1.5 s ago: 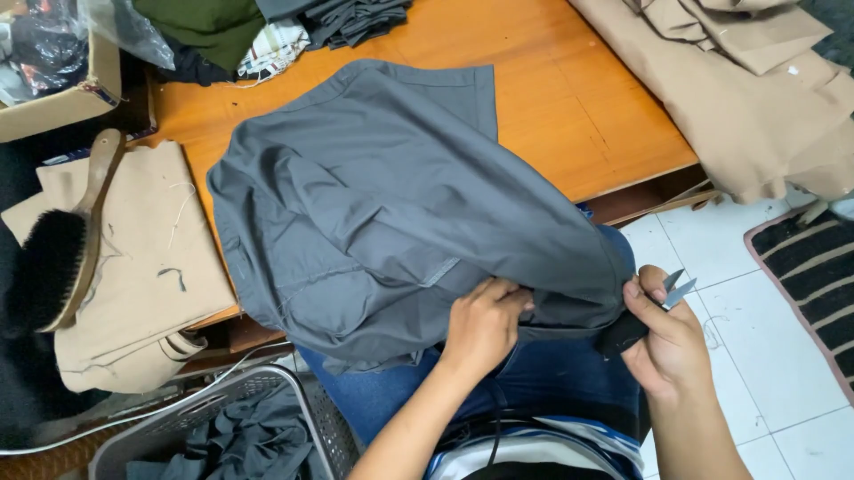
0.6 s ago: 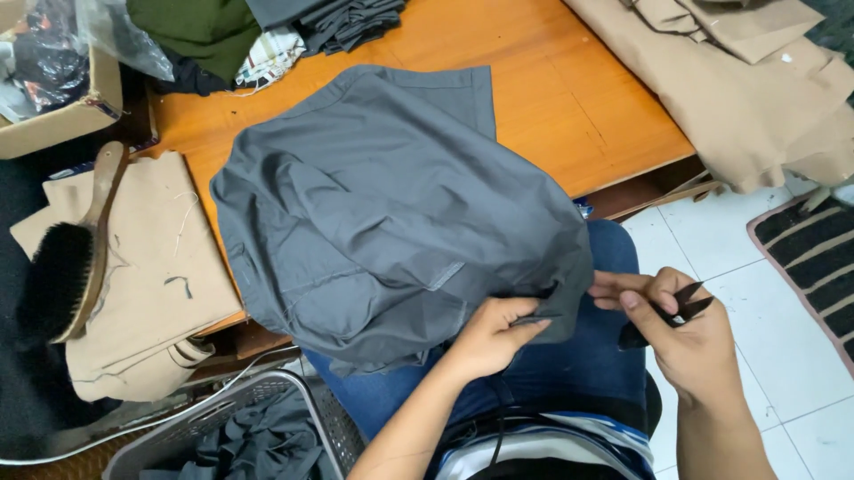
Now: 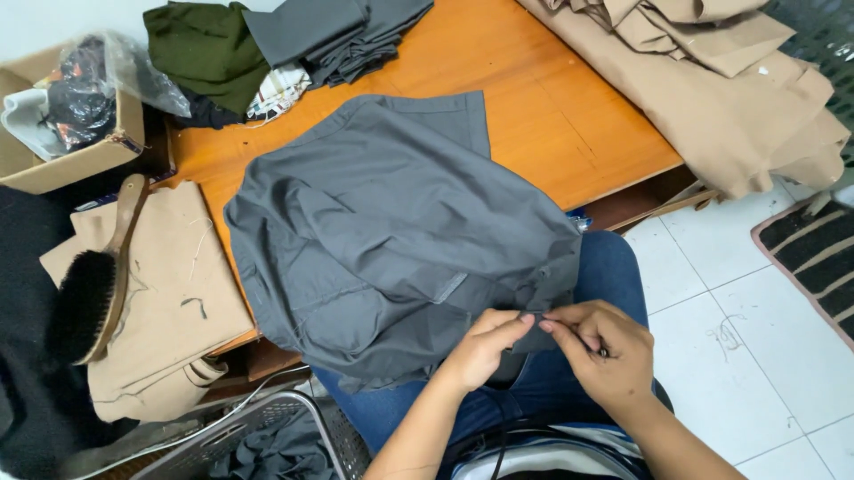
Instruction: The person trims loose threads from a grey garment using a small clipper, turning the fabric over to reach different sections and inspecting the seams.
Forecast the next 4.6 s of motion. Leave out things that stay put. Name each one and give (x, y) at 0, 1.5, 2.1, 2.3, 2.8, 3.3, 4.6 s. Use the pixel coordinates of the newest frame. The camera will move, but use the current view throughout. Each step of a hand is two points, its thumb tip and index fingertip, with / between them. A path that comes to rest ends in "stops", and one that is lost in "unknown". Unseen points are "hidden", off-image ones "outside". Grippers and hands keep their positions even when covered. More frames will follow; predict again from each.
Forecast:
grey shirt: (400, 240) (374, 256) (371, 261) (376, 259) (383, 263) (398, 252) (404, 252)
small black thread clipper: (600, 349) (553, 275) (614, 257) (579, 320) (595, 311) (657, 199) (624, 272)
left hand: (531, 315)/(503, 340) (486, 334)/(496, 330) (462, 305)/(476, 303) (462, 301)/(480, 286) (499, 328)/(498, 288) (500, 333)/(458, 343) (480, 291)/(484, 290)
right hand: (546, 324)/(595, 358) (533, 253)/(549, 274) (591, 218)/(619, 255) (539, 312)/(590, 326) (542, 285)/(588, 320) (597, 169)/(653, 204) (587, 243)/(632, 280)

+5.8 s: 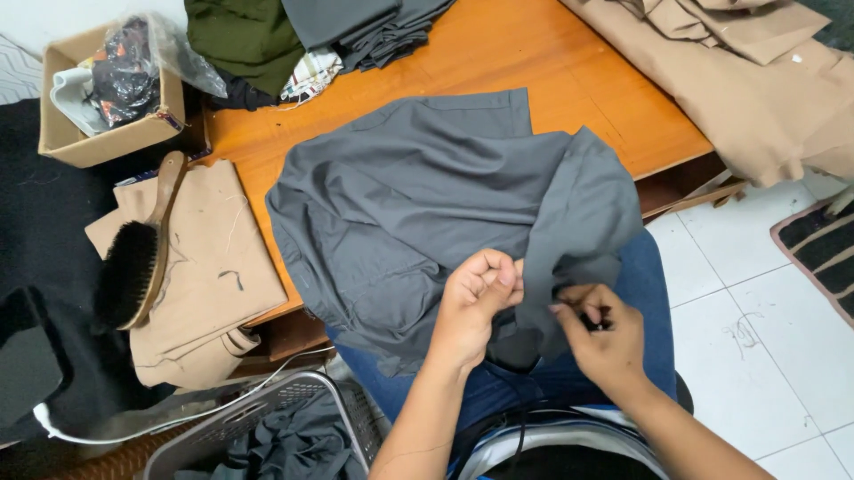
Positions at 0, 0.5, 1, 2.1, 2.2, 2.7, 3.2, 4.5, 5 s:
grey shirt: (447, 227) (514, 224) (517, 244) (527, 240) (529, 240) (521, 237) (501, 242) (484, 238) (496, 228)
small black thread clipper: (596, 319) hidden hidden hidden hidden (617, 368) (591, 376) hidden hidden
left hand: (508, 268)/(508, 274) (512, 292)/(495, 274) (505, 285)/(491, 262) (489, 313)/(491, 315) (490, 309)/(488, 315) (370, 268)/(368, 275) unknown

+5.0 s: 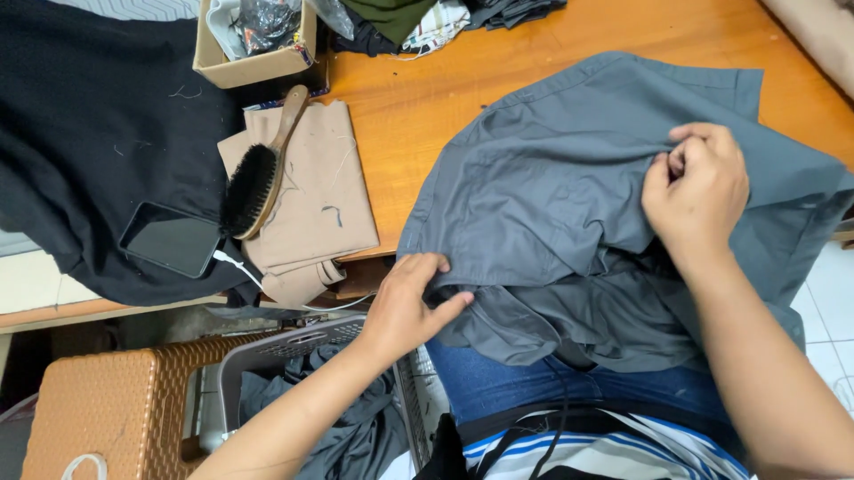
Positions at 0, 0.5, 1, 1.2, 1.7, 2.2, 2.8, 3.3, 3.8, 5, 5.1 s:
grey shirt: (621, 213) (607, 231) (599, 239) (598, 239) (619, 241) (625, 222) (607, 209) (668, 228) (635, 43) (642, 36) (638, 44)
small black thread clipper: hidden hidden hidden hidden hidden hidden (814, 221) hidden hidden (738, 122) (735, 127)
left hand: (465, 295)/(444, 277) (450, 297)/(445, 281) (458, 291)/(449, 285) (454, 290)/(446, 285) (443, 301)/(430, 288) (512, 252)/(512, 189) (515, 200)/(496, 160) (528, 177)/(502, 179) outside (622, 120)/(616, 96) (650, 127)/(630, 97)
right hand: (669, 163)/(680, 182) (449, 357)/(498, 370) (327, 435)/(327, 432) (422, 430)/(427, 434) (475, 358)/(508, 381) (556, 198)/(593, 210) (737, 195)/(788, 237) outside unknown

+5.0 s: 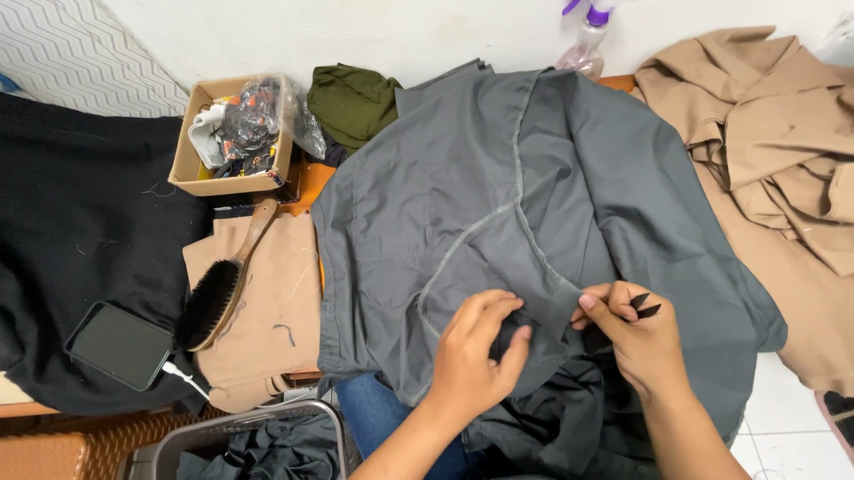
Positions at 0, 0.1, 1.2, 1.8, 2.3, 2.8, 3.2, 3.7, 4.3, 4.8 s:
small black thread clipper: (622, 321) (620, 325) (616, 362) (601, 353) (591, 347) (529, 326) (518, 323) (514, 321) (518, 325) (658, 362)
left hand: (524, 327)/(521, 305) (545, 335)/(532, 305) (555, 334)/(555, 336) (555, 311)/(557, 327) (529, 325)/(536, 326) (505, 323)/(509, 319) (505, 326)/(510, 329) (504, 327)/(510, 333) (502, 329)/(509, 342) (223, 388)/(215, 399)
right hand: (586, 298)/(631, 325) (585, 302)/(626, 331) (582, 322)/(616, 371) (556, 331)/(571, 364) (581, 359)/(586, 324) (538, 334)/(548, 328) (530, 327)/(528, 328) (526, 326)/(522, 322) (530, 332)/(526, 328) (637, 345)/(650, 333)

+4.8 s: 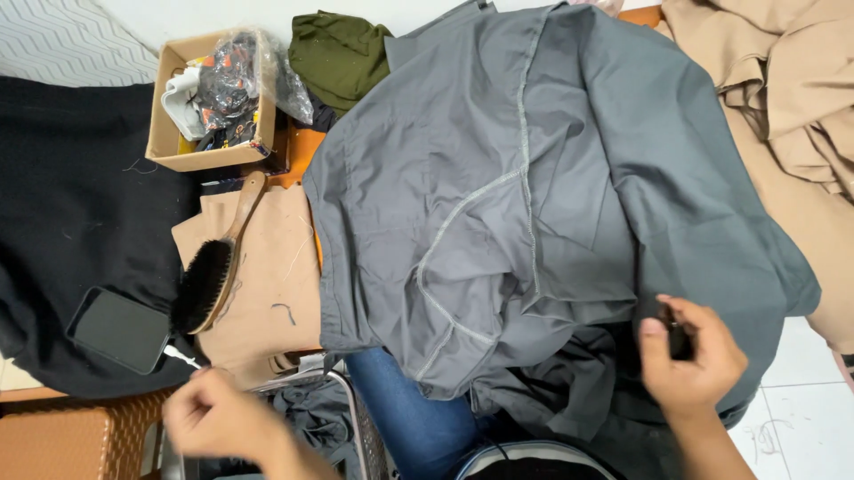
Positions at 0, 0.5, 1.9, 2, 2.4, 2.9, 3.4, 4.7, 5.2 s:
grey shirt: (554, 220) (554, 220) (554, 230) (559, 220) (559, 220) (545, 221) (558, 230) (546, 232) (533, 229)
small black thread clipper: (677, 333) (627, 334) (761, 339) (767, 339) (819, 339) (541, 314) (602, 332) (495, 285) (486, 266)
left hand: (218, 373)/(210, 386) (321, 351)/(333, 343) (529, 251)/(545, 251) (531, 284)/(551, 287) (262, 398)/(286, 435) (452, 344)/(443, 304) (470, 290)/(473, 267) (434, 263)/(439, 264) (427, 255)/(429, 256)
right hand: (654, 316)/(669, 302) (571, 313)/(603, 299) (728, 298)/(740, 295) (739, 302)/(751, 300) (792, 303)/(795, 314) (541, 320)/(528, 285) (620, 336)/(583, 317) (484, 287)/(483, 274) (472, 270)/(470, 268)

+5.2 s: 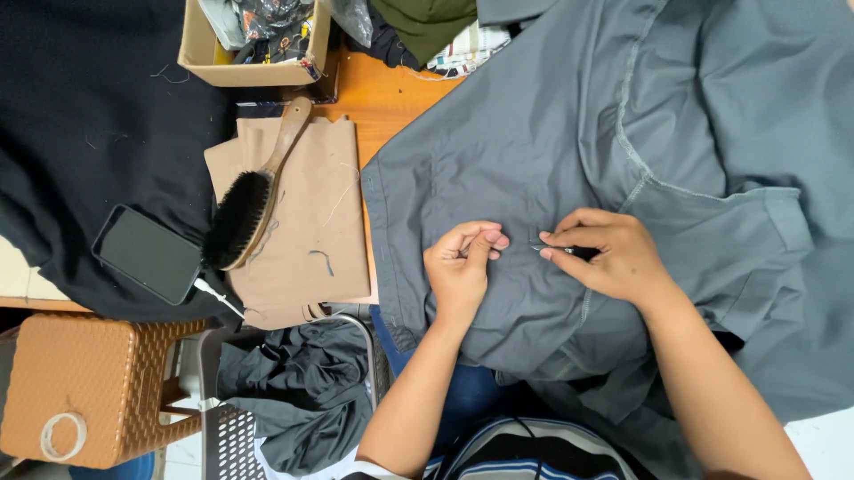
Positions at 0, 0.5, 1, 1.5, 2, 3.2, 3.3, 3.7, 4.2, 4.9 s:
grey shirt: (627, 213) (628, 213) (630, 218) (636, 220) (641, 226) (644, 220) (647, 219) (645, 216) (641, 220) (637, 224)
small black thread clipper: (566, 249) (565, 249) (571, 252) (600, 235) (580, 258) (599, 246) (601, 246) (594, 260) (577, 269) (569, 269)
left hand: (496, 225)/(498, 227) (497, 228)/(499, 229) (486, 227)/(491, 228) (525, 247)/(520, 223) (520, 247)/(522, 244) (534, 266)/(544, 269) (532, 266)/(541, 269) (532, 262)/(531, 260) (517, 255)/(521, 253) (517, 257)/(519, 255)
right hand: (547, 251)/(546, 248) (549, 249)/(548, 250) (552, 250)/(549, 253) (572, 239)/(573, 223) (560, 255)/(553, 254) (567, 251)/(566, 239) (569, 250)/(568, 238) (567, 255)/(567, 249) (563, 262)/(560, 265) (556, 264)/(556, 266)

